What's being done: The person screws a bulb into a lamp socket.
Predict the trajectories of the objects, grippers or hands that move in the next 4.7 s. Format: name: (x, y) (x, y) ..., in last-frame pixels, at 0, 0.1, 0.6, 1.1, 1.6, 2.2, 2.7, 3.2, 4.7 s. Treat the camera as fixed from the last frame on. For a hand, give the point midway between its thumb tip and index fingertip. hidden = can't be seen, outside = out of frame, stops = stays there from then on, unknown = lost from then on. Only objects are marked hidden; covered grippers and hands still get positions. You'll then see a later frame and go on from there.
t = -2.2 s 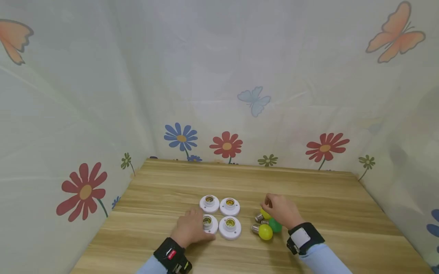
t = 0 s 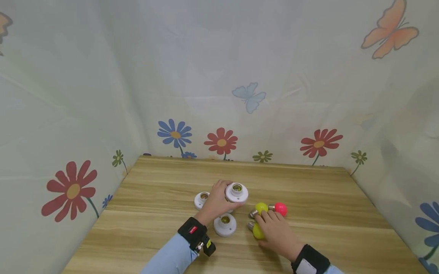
yellow light bulb: (258, 231) (257, 232) (254, 213) (243, 179) (241, 184) stops
right hand: (259, 229) (258, 229) (254, 212) (242, 174) (241, 181) (241, 180) (240, 183) stops

